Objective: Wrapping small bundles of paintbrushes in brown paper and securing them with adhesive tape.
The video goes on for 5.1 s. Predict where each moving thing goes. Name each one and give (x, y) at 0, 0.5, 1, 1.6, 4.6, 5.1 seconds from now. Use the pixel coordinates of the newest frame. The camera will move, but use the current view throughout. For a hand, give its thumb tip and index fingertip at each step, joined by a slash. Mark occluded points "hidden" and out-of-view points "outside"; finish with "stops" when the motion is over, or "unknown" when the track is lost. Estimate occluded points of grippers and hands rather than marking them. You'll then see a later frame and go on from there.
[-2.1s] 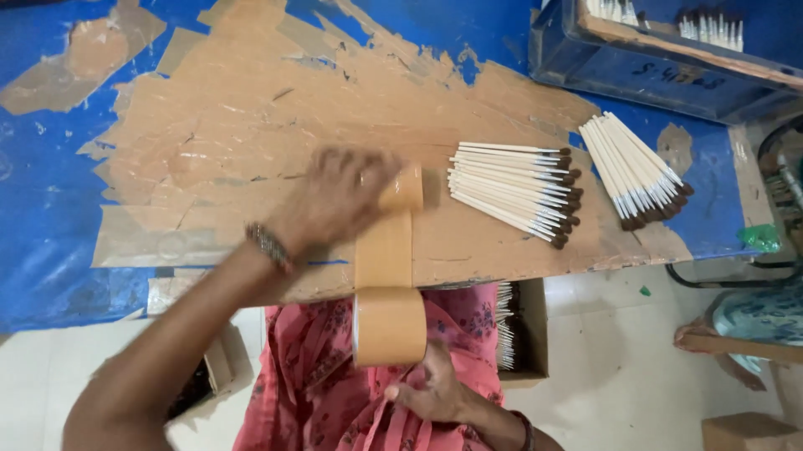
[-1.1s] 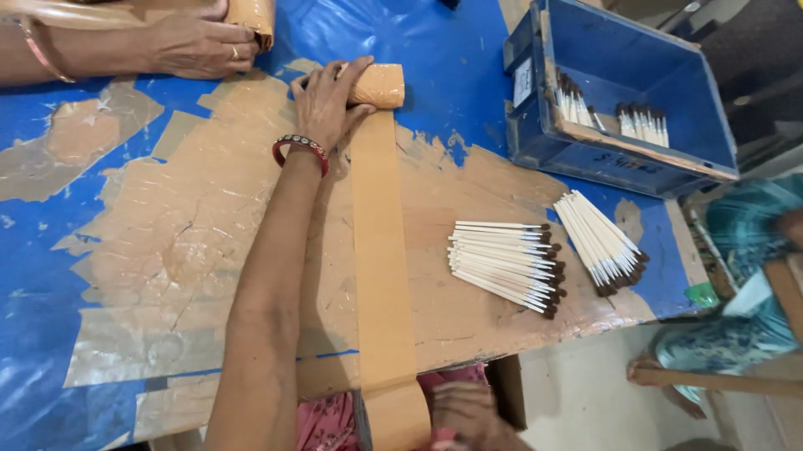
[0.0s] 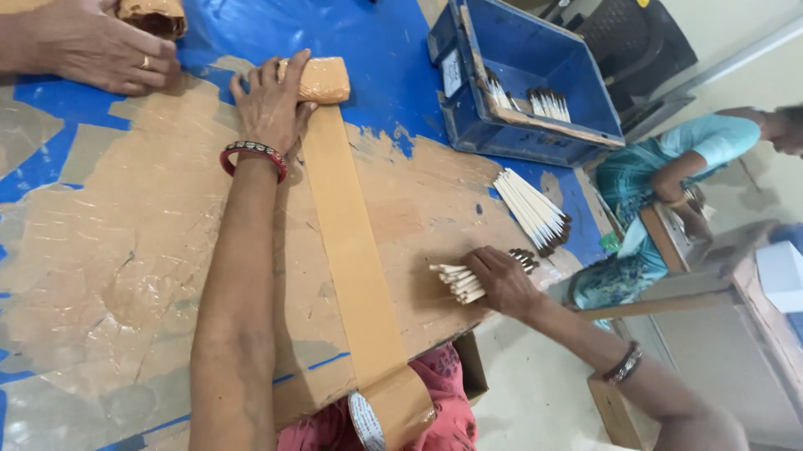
bundle of wooden paintbrushes: (483, 276) (468, 207) (475, 310) (428, 179) (440, 339) (456, 340)
right hand: (471, 289)/(464, 263) (461, 229)/(425, 207) (486, 376)/(491, 357) (414, 188)/(419, 177) (453, 385)/(442, 379) (459, 361)/(471, 347)

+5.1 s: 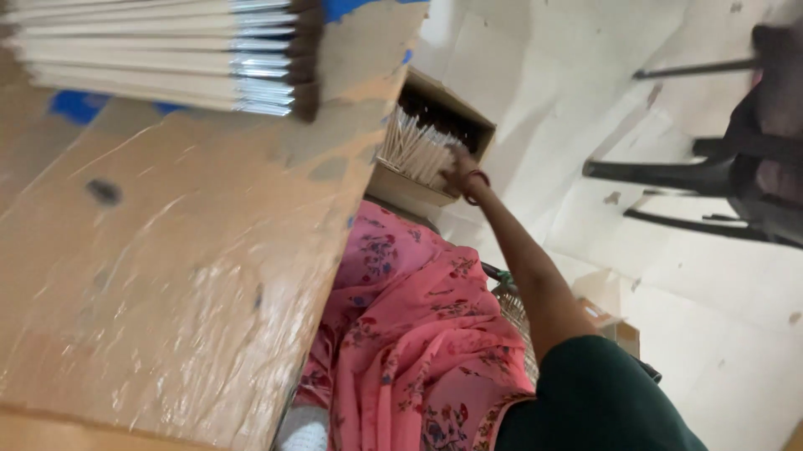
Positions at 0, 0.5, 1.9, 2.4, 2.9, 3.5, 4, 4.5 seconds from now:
bundle of wooden paintbrushes: (163, 56) (208, 91) (291, 167) outside outside outside outside outside
right hand: (440, 172)/(448, 145) (273, 117)/(237, 57) (301, 259)/(271, 256) outside outside outside outside outside

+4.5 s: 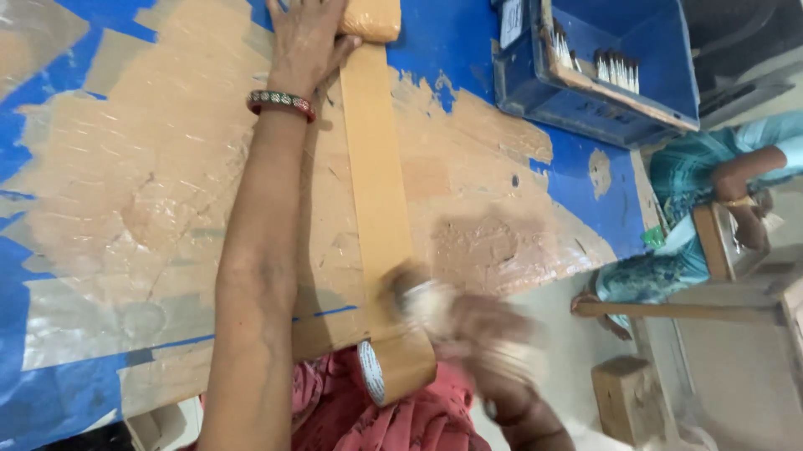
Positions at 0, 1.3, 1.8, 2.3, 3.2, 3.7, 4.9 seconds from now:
bundle of wooden paintbrushes: (464, 328) (408, 72) (494, 334) (435, 239) (416, 50) (460, 256) (389, 84)
right hand: (445, 365)/(449, 361) (382, 59)/(393, 51) (465, 342)/(484, 350) (446, 235)/(431, 236) (383, 33)/(399, 31) (446, 263)/(447, 271) (363, 62)/(386, 53)

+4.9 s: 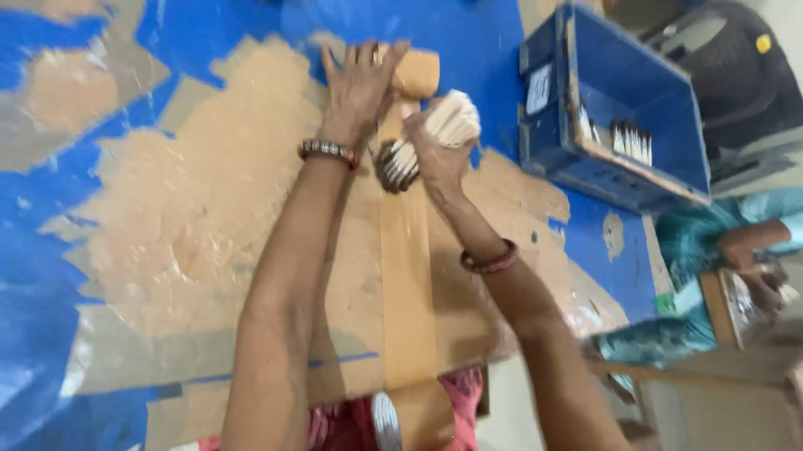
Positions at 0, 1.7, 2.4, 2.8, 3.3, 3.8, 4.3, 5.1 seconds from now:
rolled wad of brown tape: (408, 71) (408, 90) (403, 75) (405, 80) (406, 81) (407, 84) (411, 85) (417, 87)
bundle of wooden paintbrushes: (429, 140) (446, 274) (427, 127) (472, 326) (474, 369) (533, 276) stops
bundle of wooden paintbrushes: (631, 142) (631, 142) (631, 142) (631, 142) (631, 142) (631, 142) (637, 156) (608, 159)
left hand: (394, 92)/(404, 38) (395, 104)/(393, 65) (373, 89)/(392, 45) (391, 101)/(395, 48) (396, 108)/(406, 54) (397, 107)/(404, 55) (402, 107)/(407, 54) (409, 112)/(418, 58)
right hand: (407, 120)/(429, 113) (443, 268)/(466, 289) (419, 101)/(440, 83) (480, 319)/(491, 321) (467, 369)/(495, 392) (472, 282)/(499, 246) (637, 148)/(673, 131) (601, 179)/(620, 183)

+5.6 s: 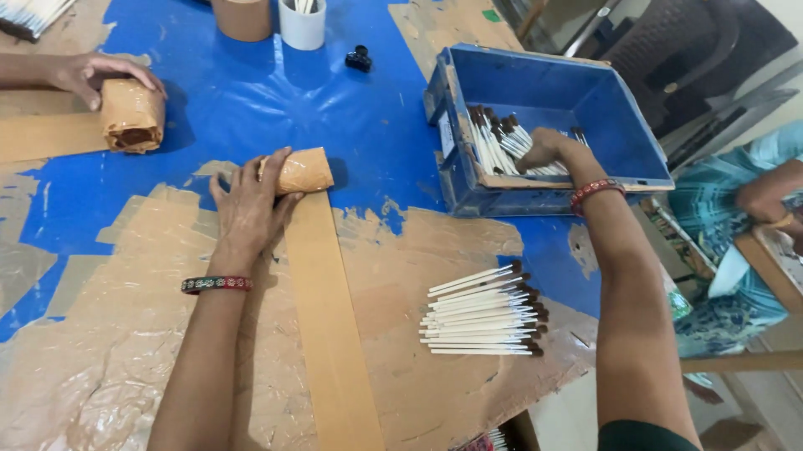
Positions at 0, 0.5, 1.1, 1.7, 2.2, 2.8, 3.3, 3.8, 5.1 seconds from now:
bundle of wooden paintbrushes: (533, 150) (561, 117) (601, 100) (426, 220) (364, 181) (308, 210) (292, 205) (335, 307) (316, 252)
left hand: (300, 195)/(286, 148) (300, 197)/(285, 151) (300, 198)/(285, 151) (295, 195)/(280, 151) (292, 195)/(277, 152) (289, 195)/(271, 151) (288, 190)/(268, 150) (289, 195)/(271, 152) (292, 189)/(273, 144)
right hand: (520, 171)/(535, 158) (534, 126)/(545, 124) (580, 83)/(603, 77) (382, 253)/(393, 235) (394, 173)/(385, 163) (282, 171)/(303, 174) (261, 182)/(275, 183) (306, 292)/(330, 289) (279, 236)/(295, 225)

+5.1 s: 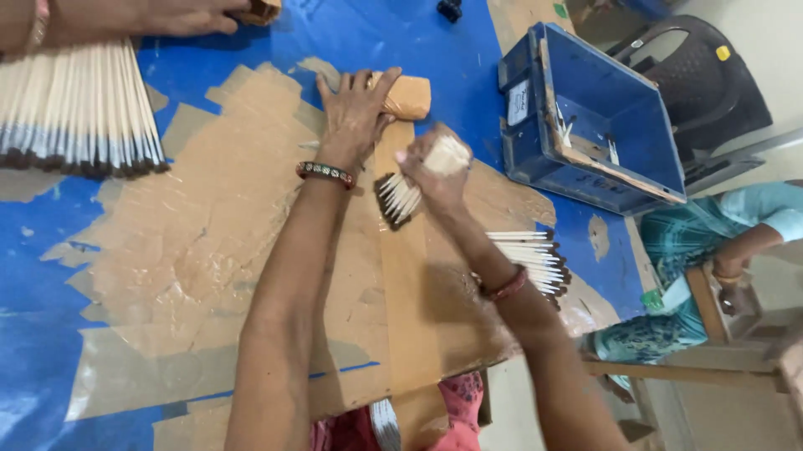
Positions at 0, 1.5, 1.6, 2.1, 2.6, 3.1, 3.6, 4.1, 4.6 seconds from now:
bundle of wooden paintbrushes: (420, 179) (472, 377) (476, 344) (421, 170) (452, 107) (459, 374) (446, 366) (421, 185) (421, 121)
right hand: (402, 153)/(419, 147) (477, 357)/(482, 367) (497, 324)/(491, 330) (402, 142)/(418, 140) (451, 70)/(466, 68) (451, 355)/(450, 344) (439, 357)/(443, 365) (411, 162)/(432, 154) (392, 111)/(417, 84)

